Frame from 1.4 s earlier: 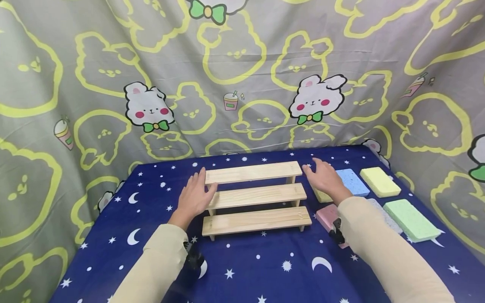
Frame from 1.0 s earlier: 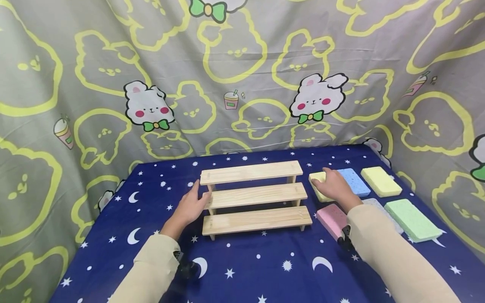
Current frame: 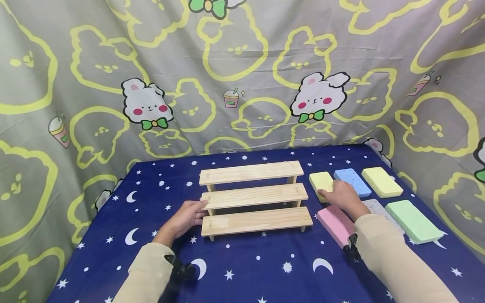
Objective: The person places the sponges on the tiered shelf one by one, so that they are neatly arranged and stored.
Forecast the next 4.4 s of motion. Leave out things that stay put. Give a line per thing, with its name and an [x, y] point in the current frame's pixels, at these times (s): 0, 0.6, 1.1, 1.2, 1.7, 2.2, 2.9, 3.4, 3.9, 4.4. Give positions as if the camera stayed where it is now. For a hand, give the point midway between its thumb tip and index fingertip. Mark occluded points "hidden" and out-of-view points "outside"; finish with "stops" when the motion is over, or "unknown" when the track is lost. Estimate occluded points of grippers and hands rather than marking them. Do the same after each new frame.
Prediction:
yellow sponge: [323, 184] [323, 184] [324, 182] [324, 181] [326, 168] [303, 157] [273, 170] [263, 172] [250, 172] [240, 172]
right hand: [329, 189] [327, 194] [330, 190] [330, 188] [335, 171] [312, 161] [280, 172] [270, 172] [257, 172] [246, 172]

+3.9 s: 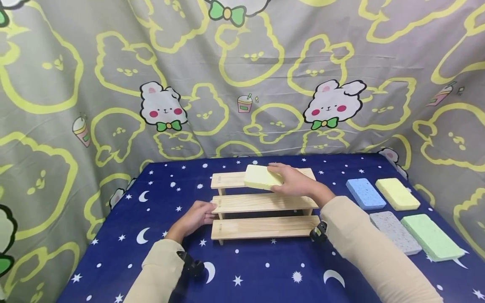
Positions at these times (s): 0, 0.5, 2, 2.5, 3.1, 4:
yellow sponge: [264, 178] [253, 177] [248, 177] stops
right hand: [269, 178] [258, 177] [271, 175] [285, 173] [306, 169] [337, 173]

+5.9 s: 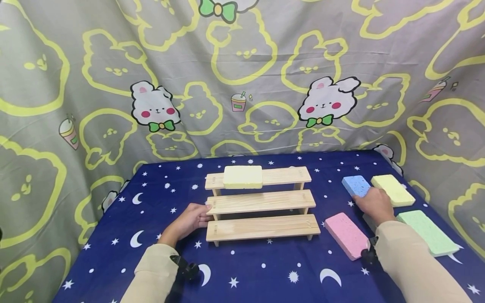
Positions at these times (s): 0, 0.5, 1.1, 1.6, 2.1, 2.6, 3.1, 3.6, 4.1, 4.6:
blue sponge: [359, 188] [357, 187] [343, 175] [330, 166] [309, 168] [291, 172] [286, 174] stops
right hand: [368, 198] [367, 195] [353, 179] [341, 169] [319, 169] [299, 172] [292, 174] [293, 174] [302, 168] [321, 172]

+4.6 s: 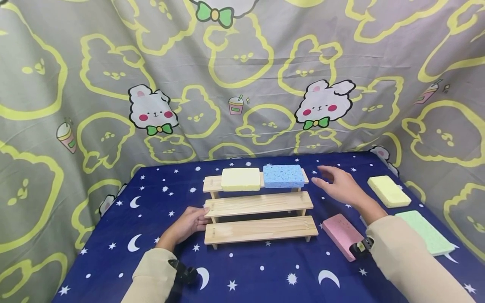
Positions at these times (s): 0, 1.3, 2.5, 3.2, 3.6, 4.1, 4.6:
pink sponge: [343, 236] [341, 235] [340, 228] [307, 222] [284, 215] [264, 212] [246, 208]
right hand: [318, 173] [346, 226] [345, 227] [309, 223] [286, 216] [263, 214] [246, 210]

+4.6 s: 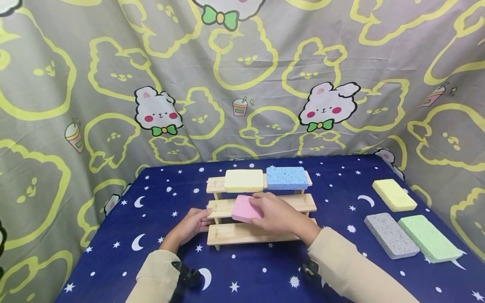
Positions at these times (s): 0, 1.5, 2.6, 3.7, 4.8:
right hand: [249, 211] [238, 211] [255, 208] [294, 206] [378, 217]

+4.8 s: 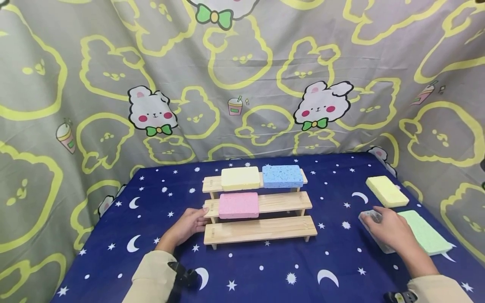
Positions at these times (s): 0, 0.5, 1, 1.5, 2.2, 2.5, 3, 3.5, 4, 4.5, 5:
gray sponge: [380, 230] [380, 228] [378, 228] [366, 227] [342, 224] [328, 217] [307, 210] [291, 207] [286, 206] [284, 204] [283, 203]
right hand: [372, 213] [384, 223] [381, 225] [368, 224] [339, 220] [326, 213] [307, 209] [291, 207] [285, 207] [281, 206] [278, 205]

